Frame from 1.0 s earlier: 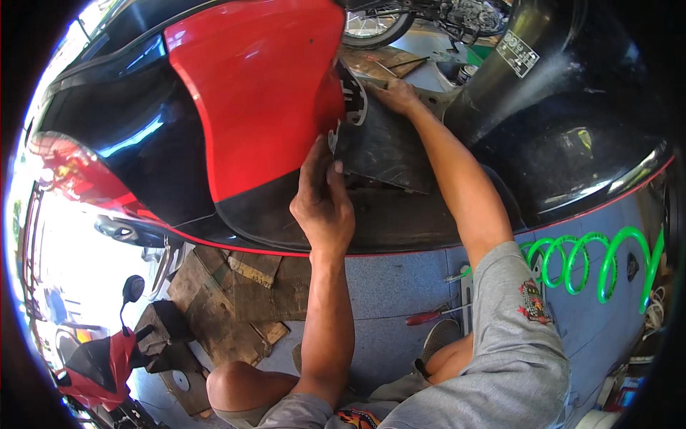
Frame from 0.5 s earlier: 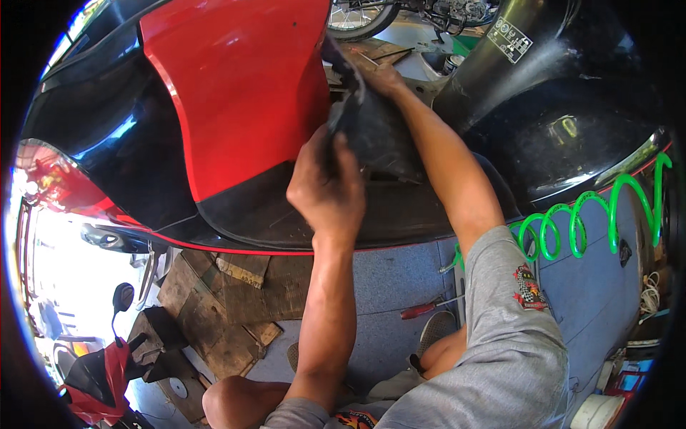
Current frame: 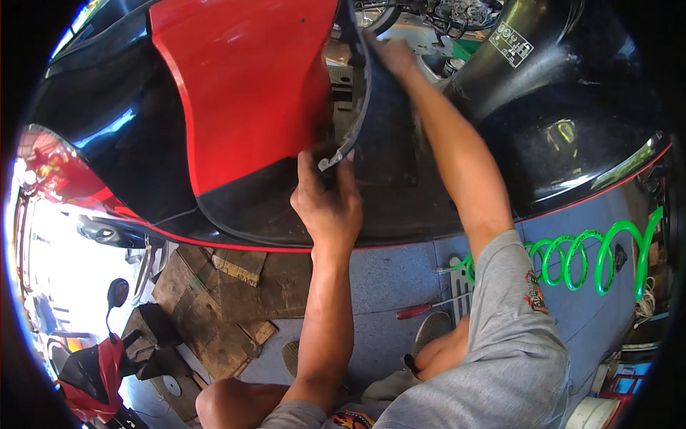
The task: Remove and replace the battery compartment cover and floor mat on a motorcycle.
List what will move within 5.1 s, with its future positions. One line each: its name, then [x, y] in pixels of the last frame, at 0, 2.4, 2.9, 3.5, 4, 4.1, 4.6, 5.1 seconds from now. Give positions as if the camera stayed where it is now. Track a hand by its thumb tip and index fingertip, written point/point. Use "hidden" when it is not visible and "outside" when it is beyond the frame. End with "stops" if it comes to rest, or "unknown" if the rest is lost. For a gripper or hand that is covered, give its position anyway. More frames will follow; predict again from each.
black ribbed battery compartment cover: [381, 118] [362, 141] [360, 138] [348, 131] [353, 132] [351, 136] [336, 140] [357, 140]
left hand: [344, 147]/[329, 142] [310, 165]/[283, 187] [309, 165]/[283, 178] [306, 167]/[283, 181] [311, 168]/[288, 183] [315, 165]/[292, 180] [315, 166]/[296, 181] [312, 164]/[293, 168]
right hand: [356, 34]/[378, 49] [344, 92]/[371, 71] [340, 52]/[328, 60] [328, 36]/[315, 45] [345, 16]/[312, 27] [327, 19]/[302, 38] [366, 39]/[352, 45] [362, 45]/[351, 46]

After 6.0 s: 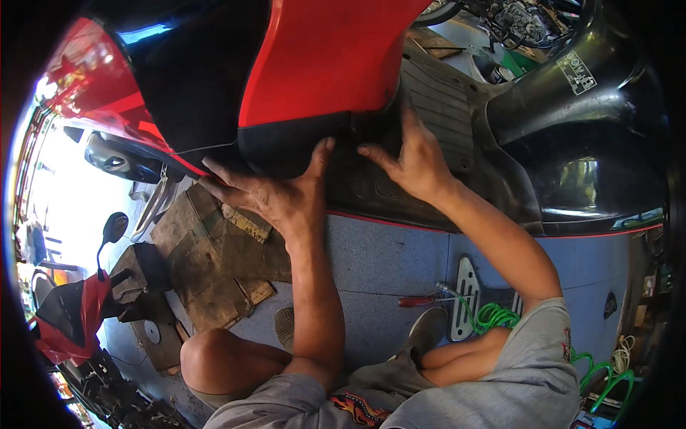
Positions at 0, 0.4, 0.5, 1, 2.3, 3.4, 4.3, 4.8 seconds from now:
black ribbed battery compartment cover: [431, 113] [440, 110] [423, 105] [419, 122] [436, 122] [409, 128] [419, 120] [421, 119]
left hand: [327, 143]/[203, 164] [341, 137]/[211, 159] [343, 134]/[214, 156] [344, 140]/[215, 152] [344, 140]/[214, 146] unknown
right hand: [361, 145]/[404, 86] [362, 132]/[401, 87] [386, 122]/[408, 83] [426, 110]/[449, 95] [450, 169]/[450, 152] [421, 39]/[412, 32] [433, 67]/[441, 69] [430, 66]/[441, 59]

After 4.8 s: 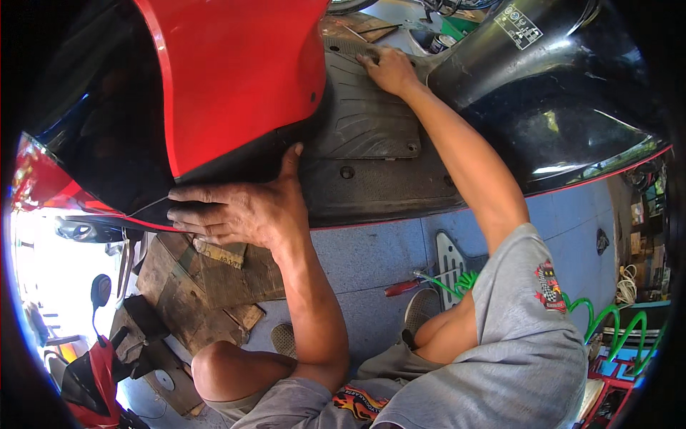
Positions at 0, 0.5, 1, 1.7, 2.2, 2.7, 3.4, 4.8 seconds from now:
black ribbed battery compartment cover: [361, 110] [360, 114] [358, 111] [358, 111] [376, 116] [362, 105] stops
left hand: [293, 150]/[169, 198] [287, 152]/[166, 203] [290, 152]/[165, 201] [296, 150]/[167, 197] [299, 153]/[169, 198] [290, 156]/[162, 204] [368, 136]/[326, 110] [366, 90]/[355, 62]
right hand: [362, 53]/[372, 43] [372, 65]/[389, 48] [425, 66]/[408, 44] [343, 35]/[348, 14] [370, 28]/[399, 25] [391, 43]/[398, 33] [438, 277]/[437, 266] [380, 296]/[388, 286]

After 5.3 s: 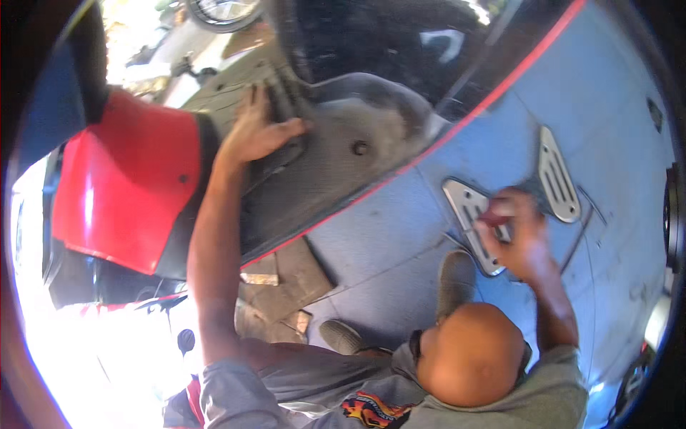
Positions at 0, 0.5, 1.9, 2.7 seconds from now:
red-handled screwdriver: [495, 218] [383, 115] [229, 90] [218, 73]
left hand: [305, 125]/[259, 86] [299, 135]/[250, 91] [300, 119]/[295, 98] [282, 144]/[273, 112]
right hand: [480, 228]/[496, 203] [382, 131]/[409, 105] [240, 70]/[222, 55] [213, 89]/[196, 41]

